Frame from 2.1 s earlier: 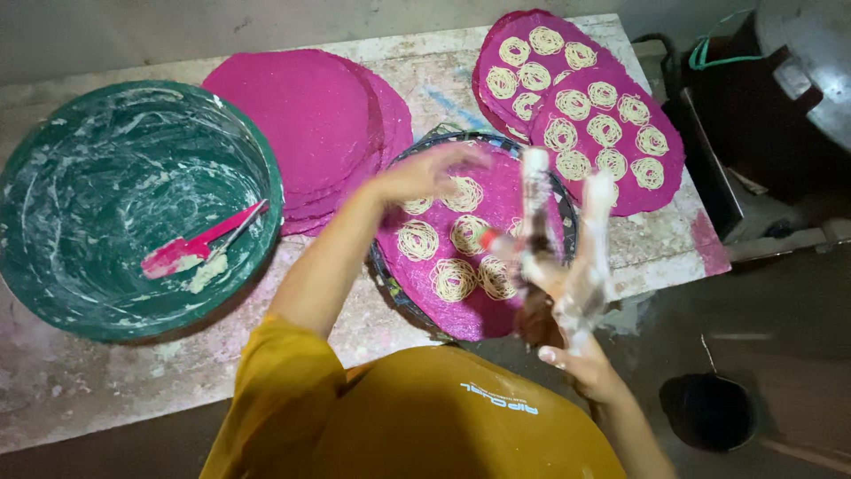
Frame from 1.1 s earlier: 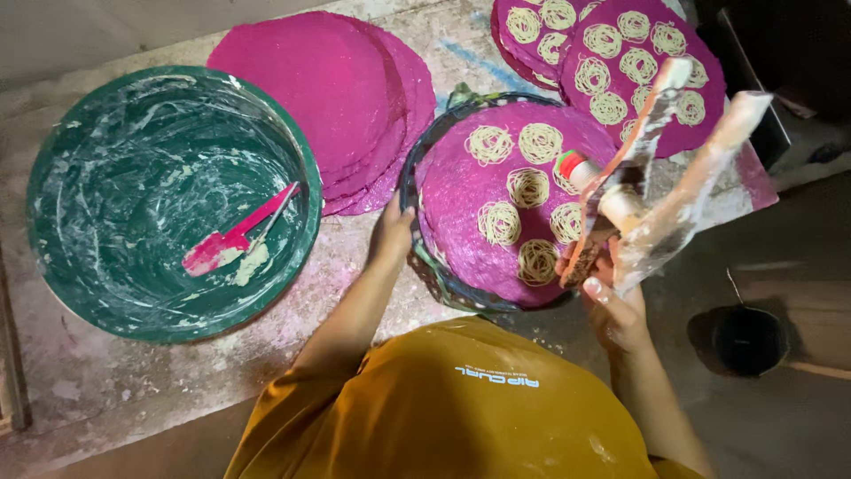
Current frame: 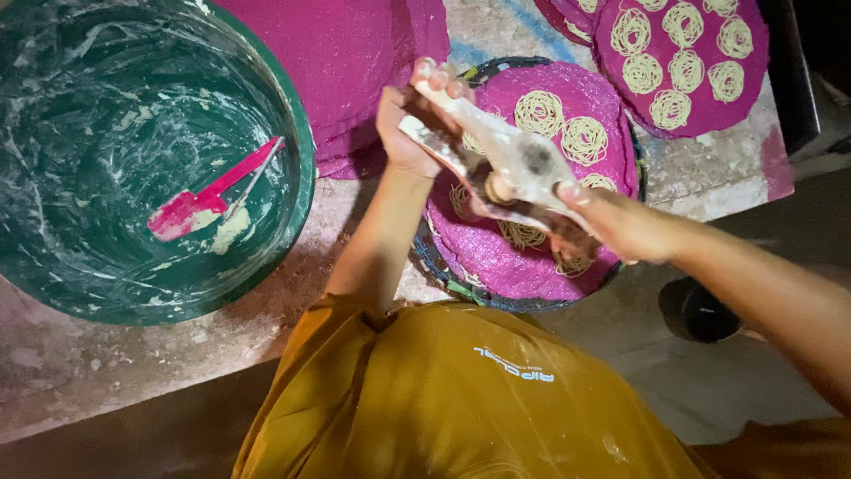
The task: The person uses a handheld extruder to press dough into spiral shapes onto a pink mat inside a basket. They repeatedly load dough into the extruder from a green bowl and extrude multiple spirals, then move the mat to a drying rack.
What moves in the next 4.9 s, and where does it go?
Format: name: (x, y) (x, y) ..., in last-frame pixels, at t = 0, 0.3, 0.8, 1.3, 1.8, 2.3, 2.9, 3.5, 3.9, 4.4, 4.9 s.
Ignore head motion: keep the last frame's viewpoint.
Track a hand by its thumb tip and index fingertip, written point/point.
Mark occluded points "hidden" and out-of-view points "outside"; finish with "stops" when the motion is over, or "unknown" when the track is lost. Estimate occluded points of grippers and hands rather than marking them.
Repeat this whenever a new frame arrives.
wooden dough extruder: (512, 170) (507, 142) (504, 130) (539, 118) (646, 194) (664, 230) (650, 223) (672, 194) (513, 195) (478, 154) (481, 149)
small piece of spiral dough: (467, 201) (467, 201) (467, 201) (467, 201) (467, 201) (467, 201) (474, 186) (339, 145) (247, 234) stops
left hand: (403, 90)/(420, 85) (409, 57)/(422, 58) (416, 59)/(453, 59) (432, 198)/(441, 156) (424, 206)/(435, 179) (427, 217)/(435, 188) (459, 204)/(473, 161) (336, 181)/(327, 134) (325, 158)/(402, 95) (362, 77)/(391, 95) (370, 73)/(395, 86)
right hand: (567, 186)/(555, 241) (569, 171)/(558, 220) (565, 161)/(552, 187) (585, 159)/(556, 176) (681, 270)/(609, 231) (691, 304)/(621, 269) (691, 304)/(628, 270) (707, 274)/(625, 239) (588, 214)/(539, 234) (533, 175)/(534, 199) (534, 166)/(548, 209)

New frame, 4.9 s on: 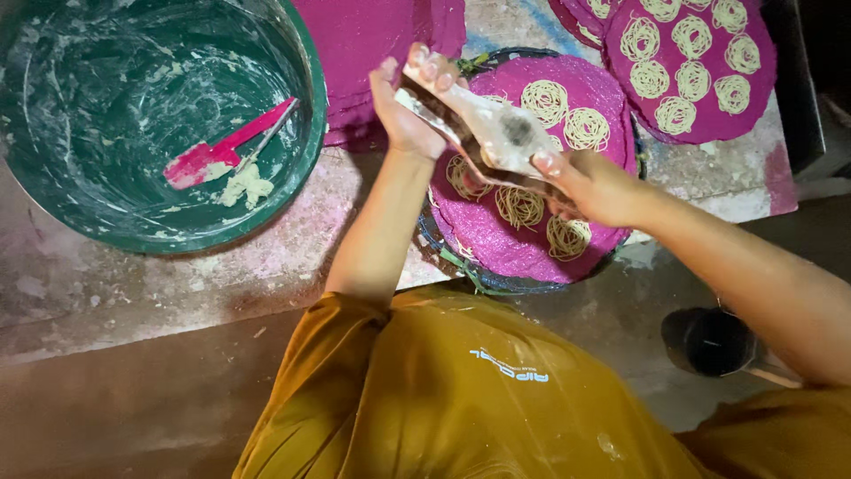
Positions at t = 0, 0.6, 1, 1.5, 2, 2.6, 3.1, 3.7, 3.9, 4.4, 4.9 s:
wooden dough extruder: (489, 134) (504, 108) (588, 101) (347, 34) (337, 72) stops
pink mat full of dough spirals: (532, 173) (532, 173) (532, 173) (532, 173) (532, 173) (533, 175) (525, 177) (737, 142) (721, 146) stops
round pink mat: (359, 40) (359, 40) (359, 40) (359, 40) (359, 40) (359, 40) (359, 40) (359, 40) (359, 40) outside outside
left hand: (391, 55)/(414, 68) (446, 93)/(468, 91) (398, 192)/(400, 162) (410, 222)/(423, 198) (413, 184)/(413, 156) (423, 165)/(417, 151) (420, 152)/(417, 134) (678, 85)/(684, 56) (639, 51)/(649, 25) (391, 49)/(373, 39) outside
right hand: (539, 155)/(551, 203) (549, 141)/(549, 159) (618, 153)/(575, 183) (324, 71)/(347, 56) (626, 181)/(635, 173) (610, 192)/(625, 186) (602, 184)/(608, 186) (850, 148)/outside (822, 168)/outside (664, 234)/(679, 216) (689, 259)/(699, 249)

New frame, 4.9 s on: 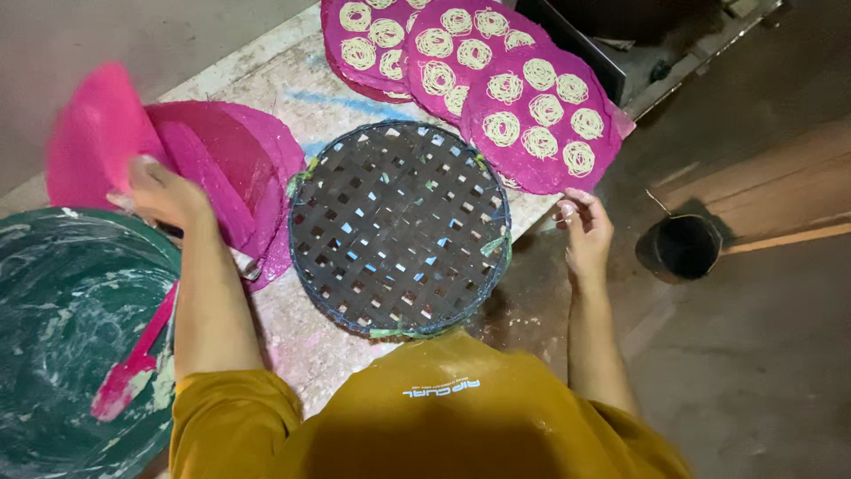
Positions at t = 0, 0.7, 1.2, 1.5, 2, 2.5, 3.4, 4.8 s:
wooden dough extruder: (237, 259) (237, 259) (199, 197) (209, 179) (315, 187) (375, 231) (347, 233) (312, 182)
round pink mat: (104, 140) (372, 201) stops
left hand: (139, 146)/(147, 148) (425, 277)/(426, 268) (370, 309)/(370, 291) (291, 321)/(296, 300) (160, 237)/(191, 165) (224, 203)/(273, 198) (241, 217)/(268, 217) (204, 151)/(232, 168)
right hand: (563, 204)/(565, 192) (514, 187)/(515, 170) (193, 236)/(212, 223) (213, 208)/(229, 196) (405, 212)/(384, 217) (445, 239)/(447, 261) (394, 222)/(430, 244) (357, 176)/(388, 194)

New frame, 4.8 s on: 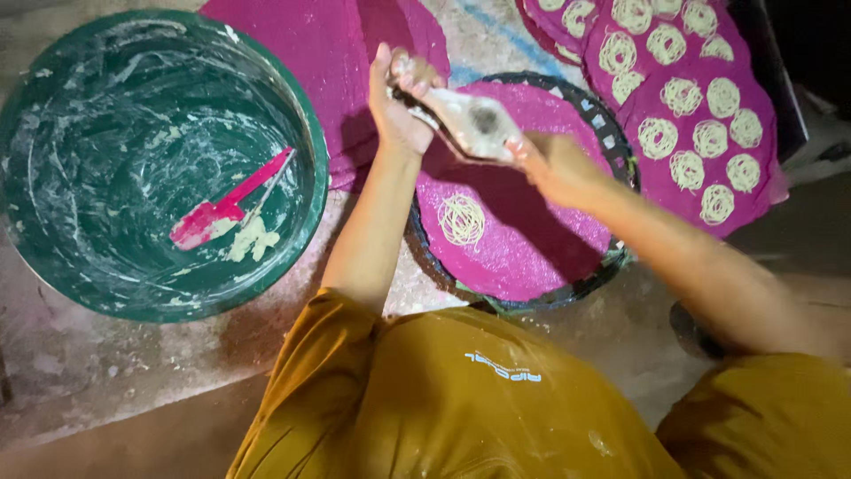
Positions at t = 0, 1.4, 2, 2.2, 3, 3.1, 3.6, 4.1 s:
wooden dough extruder: (465, 125) (517, 66) (370, 408) (299, 440) (102, 222) (93, 227) (151, 236) (149, 229)
flat wooden scraper stick: (270, 188) (270, 188) (270, 188) (270, 188) (270, 188) (265, 182) (333, 202) (292, 220)
left hand: (376, 42)/(393, 73) (457, 147)/(439, 79) outside/(366, 459) (318, 405)/(351, 351) (147, 279)/(141, 257) (134, 267)/(116, 246) (188, 260)/(176, 246) (189, 253)/(176, 239)
right hand: (513, 140)/(523, 170) (548, 91)/(549, 120) (455, 386)/(438, 296) (387, 415)/(406, 377) (156, 121)/(109, 78) (258, 147)/(238, 141) (358, 193)/(348, 197) (307, 220)/(312, 217)

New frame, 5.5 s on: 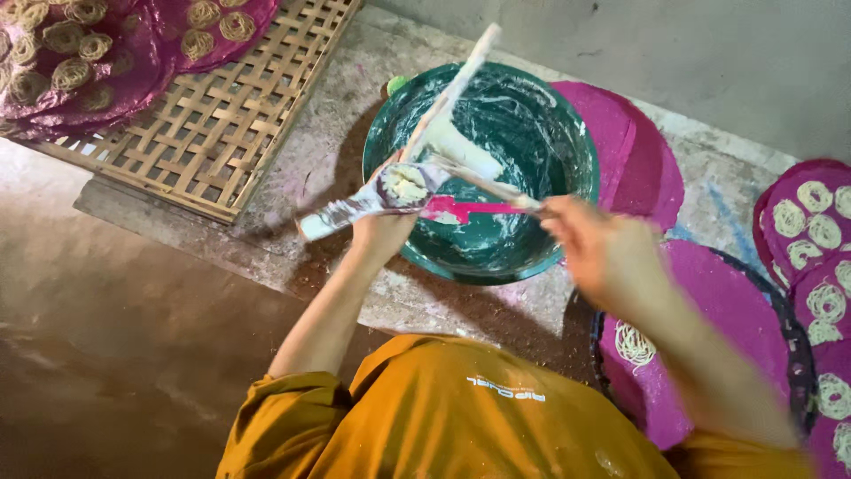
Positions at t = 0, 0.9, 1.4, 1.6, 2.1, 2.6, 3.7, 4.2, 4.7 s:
wooden dough extruder: (410, 173) (446, 183) (396, 167) (402, 167) (397, 168) (391, 161) (402, 161) (411, 119) (435, 168)
flat wooden scraper stick: (489, 186) (489, 208) (437, 180) (414, 181) (438, 201) (436, 189) (502, 130) (468, 155) (541, 151)
left hand: (434, 191)/(416, 150) (447, 198)/(419, 129) (418, 196)/(408, 157) (422, 194)/(407, 154) (422, 191)/(395, 145) (409, 183)/(396, 146) (388, 227)/(398, 186) (433, 181)/(430, 161) (448, 210)/(443, 149)
right hand: (547, 226)/(544, 205) (527, 226)/(520, 216) (517, 230)/(486, 186) (479, 239)/(449, 195) (475, 225)/(464, 247) (467, 232)/(468, 220) (549, 157)/(531, 143) (490, 198)/(486, 163) (577, 182)/(558, 168)

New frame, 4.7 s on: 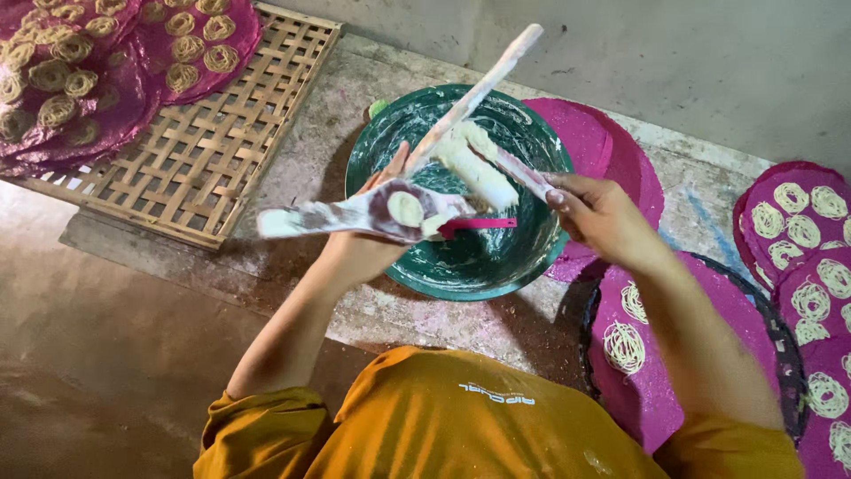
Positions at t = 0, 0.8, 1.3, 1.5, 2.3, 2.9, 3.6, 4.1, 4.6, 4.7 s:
wooden dough extruder: (412, 189) (396, 160) (441, 190) (433, 189) (419, 227) (376, 197) (356, 162) (536, 276) (618, 398) (641, 395)
flat wooden scraper stick: (516, 168) (530, 186) (503, 180) (486, 185) (461, 248) (427, 204) (425, 238) (482, 255) stops
left hand: (427, 229)/(419, 171) (401, 227)/(409, 179) (451, 253)/(459, 234) (435, 248)/(441, 214) (438, 256)/(433, 210) (395, 204)/(365, 158) (372, 185)/(331, 140) (494, 321)/(524, 300) (580, 431)/(631, 382) (604, 434)/(655, 379)
right hand: (553, 197)/(534, 183) (563, 210)/(550, 181) (529, 210)/(523, 187) (517, 222)/(504, 201) (521, 271)/(494, 247) (480, 238)/(463, 207) (470, 258)/(456, 243) (630, 252)/(559, 195) (654, 461)/(707, 452) (689, 475)/(746, 442)

